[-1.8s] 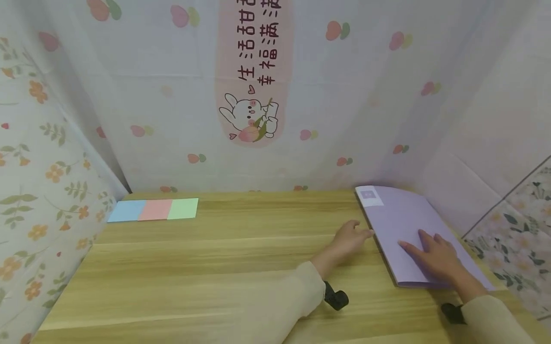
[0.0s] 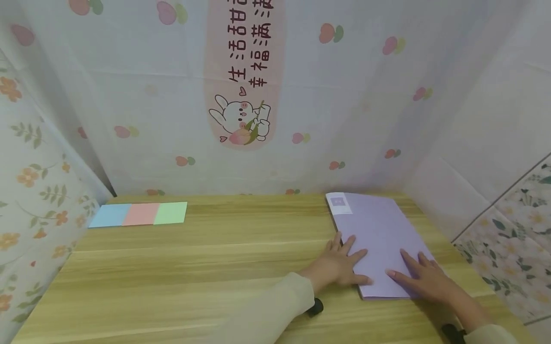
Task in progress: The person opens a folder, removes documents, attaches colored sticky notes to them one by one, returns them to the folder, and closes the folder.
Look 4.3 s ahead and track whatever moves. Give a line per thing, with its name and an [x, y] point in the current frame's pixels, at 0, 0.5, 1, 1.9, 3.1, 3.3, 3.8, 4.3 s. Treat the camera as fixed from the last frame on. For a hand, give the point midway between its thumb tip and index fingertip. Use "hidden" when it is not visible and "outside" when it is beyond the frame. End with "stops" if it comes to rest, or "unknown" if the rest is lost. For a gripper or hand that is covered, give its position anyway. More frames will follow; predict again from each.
purple folder: [379, 241] [357, 243] [331, 246] [296, 244] stops
left hand: [376, 267] [350, 270] [321, 274] [274, 268] [272, 268] [272, 267] [292, 271] [301, 276]
right hand: [403, 262] [381, 264] [351, 267] [317, 255] [337, 225] [340, 223] [345, 219] [346, 218]

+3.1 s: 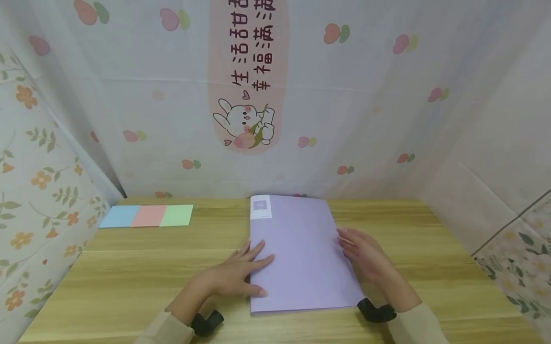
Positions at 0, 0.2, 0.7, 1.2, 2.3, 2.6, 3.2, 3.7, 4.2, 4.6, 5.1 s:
purple folder: [299, 250] [299, 250] [299, 248] [297, 249] [298, 246] [297, 244] [295, 234] [281, 229] [248, 245] [241, 235] [240, 249]
left hand: [273, 275] [273, 274] [293, 279] [304, 285] [300, 282] [297, 277] [287, 270] [266, 267] [246, 275] [241, 261] [202, 264]
right hand: [344, 232] [347, 231] [352, 227] [353, 225] [340, 267] stops

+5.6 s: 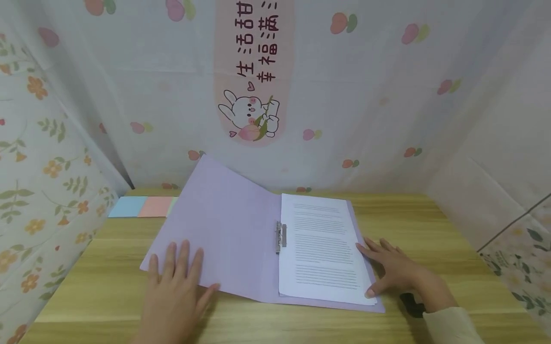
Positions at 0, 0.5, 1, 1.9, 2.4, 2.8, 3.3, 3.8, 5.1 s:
purple folder: [262, 243] [271, 246] [274, 246] [276, 245] [276, 235] [276, 235] [276, 235] [276, 236] [280, 223]
left hand: [212, 267] [222, 281] [223, 286] [222, 253] [266, 256] [285, 265] [292, 270] [292, 272] [290, 245]
right hand: [364, 270] [366, 260] [358, 258] unknown

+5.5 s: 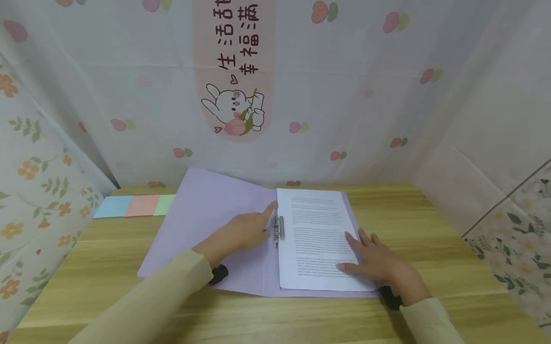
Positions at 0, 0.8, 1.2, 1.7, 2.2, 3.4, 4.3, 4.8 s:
purple folder: [267, 247] [268, 239] [268, 229] stops
left hand: [277, 218] [278, 210] [270, 220] [282, 254] [283, 259] [285, 263] stops
right hand: [346, 251] [346, 251] [346, 251] [347, 252] [350, 246] [375, 220] [365, 228] [354, 233]

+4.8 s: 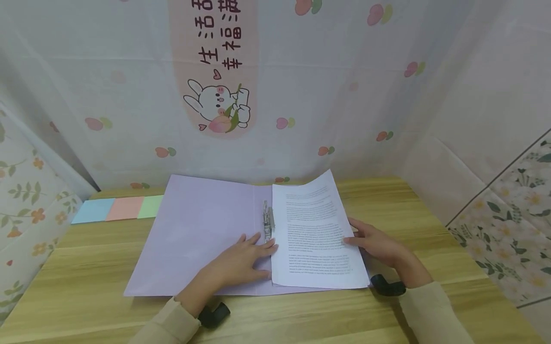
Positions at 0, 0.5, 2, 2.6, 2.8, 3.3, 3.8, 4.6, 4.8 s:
purple folder: [256, 227] [256, 227] [256, 227] [256, 227] [256, 227] [256, 227] [313, 223] [310, 232] [307, 231]
stack of printed white documents: [313, 233] [315, 231] [307, 222] [292, 224] [288, 225] [270, 219] [236, 205] [228, 206] [226, 205]
left hand: [277, 262] [275, 262] [265, 227] [259, 222] [259, 222] [240, 216] [204, 205] [197, 202] [196, 202]
right hand: [344, 228] [348, 227] [341, 225] [327, 228] [324, 230] [325, 219] [290, 251] [253, 281] [269, 279]

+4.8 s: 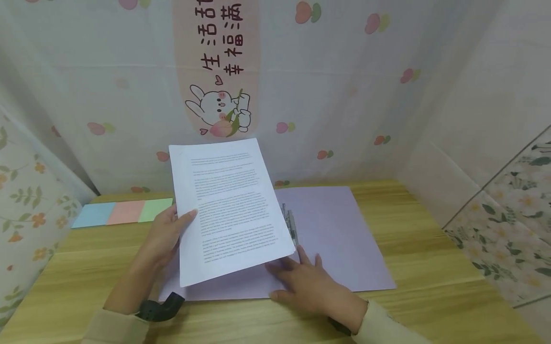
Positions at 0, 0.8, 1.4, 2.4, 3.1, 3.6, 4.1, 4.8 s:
purple folder: [308, 233] [339, 235] [340, 234] [362, 227] [367, 222] [373, 222] [381, 223] [402, 217]
stack of printed white documents: [227, 208] [229, 222] [232, 227] [237, 242] stops
left hand: [197, 205] [202, 218] [205, 220] [211, 232] [212, 236] stops
right hand: [271, 282] [329, 276] [313, 285] [349, 269] [337, 273] [339, 271] [352, 264] [382, 257]

